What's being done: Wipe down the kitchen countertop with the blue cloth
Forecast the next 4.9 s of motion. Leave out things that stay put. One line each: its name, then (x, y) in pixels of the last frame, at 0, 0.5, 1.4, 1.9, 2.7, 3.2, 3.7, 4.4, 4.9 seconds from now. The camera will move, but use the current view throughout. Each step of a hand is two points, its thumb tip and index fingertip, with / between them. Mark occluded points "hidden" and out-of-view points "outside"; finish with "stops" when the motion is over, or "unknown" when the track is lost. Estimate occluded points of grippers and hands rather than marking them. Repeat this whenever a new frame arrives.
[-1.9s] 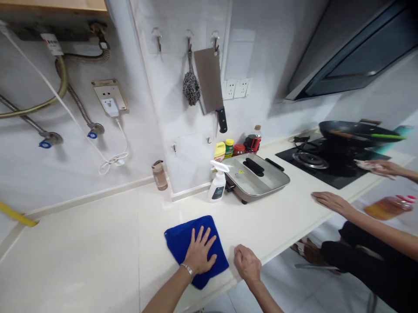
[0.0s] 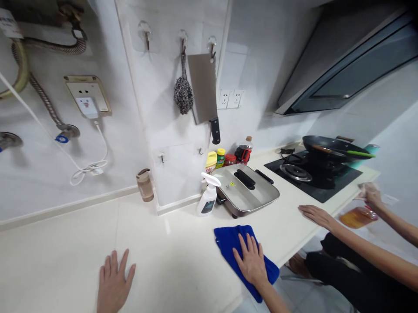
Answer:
blue cloth: (246, 258) (255, 247) (229, 255) (222, 246) (222, 246) (222, 246) (222, 246) (222, 246) (221, 254)
right hand: (233, 250)/(240, 235) (242, 235)/(246, 223) (215, 247)/(210, 238) (201, 217)/(211, 216) (198, 205)/(214, 202) (202, 211)/(202, 205) (204, 209)/(209, 204) (207, 209)/(209, 205) (212, 252)/(216, 236)

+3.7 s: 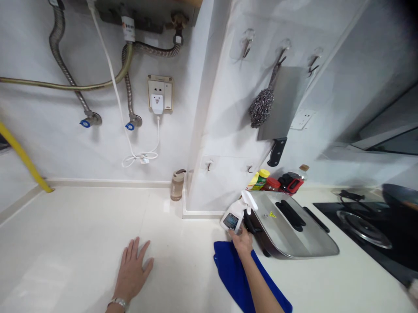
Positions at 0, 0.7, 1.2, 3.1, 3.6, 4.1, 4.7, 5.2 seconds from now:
blue cloth: (246, 279) (246, 279) (243, 290) (286, 297) (310, 298) (226, 288) (208, 278) (202, 248)
right hand: (232, 229)/(237, 225) (236, 230)/(237, 225) (233, 281)/(240, 264) (274, 304)/(272, 276) (297, 296)/(299, 275) unknown

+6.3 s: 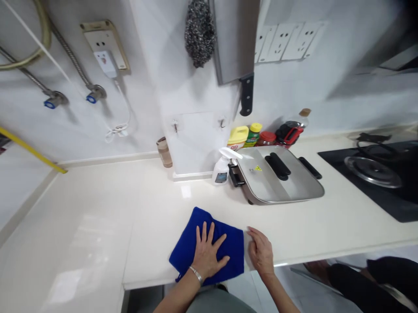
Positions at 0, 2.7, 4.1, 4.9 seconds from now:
blue cloth: (207, 249) (134, 183) (113, 282) (167, 261)
left hand: (228, 258)/(226, 234) (148, 178)/(144, 169) (133, 273)/(130, 253) (189, 273)/(186, 245)
right hand: (254, 242)/(248, 232) (222, 248)/(222, 234) (221, 254)/(223, 238) (219, 253)/(223, 236)

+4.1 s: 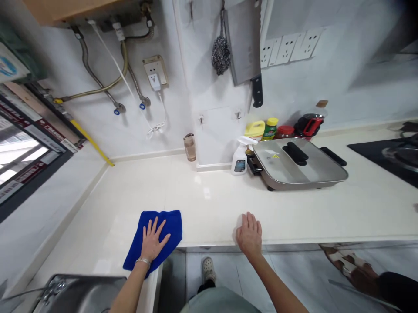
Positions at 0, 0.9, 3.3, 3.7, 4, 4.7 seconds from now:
blue cloth: (153, 238) (194, 228) (67, 256) (78, 246) (110, 222) (173, 213)
left hand: (167, 235)/(164, 221) (213, 240)/(209, 218) (73, 236)/(62, 246) (90, 226)/(78, 233) (119, 207)/(109, 209) (187, 211)/(183, 197)
right hand: (241, 228)/(243, 215) (239, 228)/(242, 214) (239, 237)/(240, 215) (238, 232)/(242, 216) stops

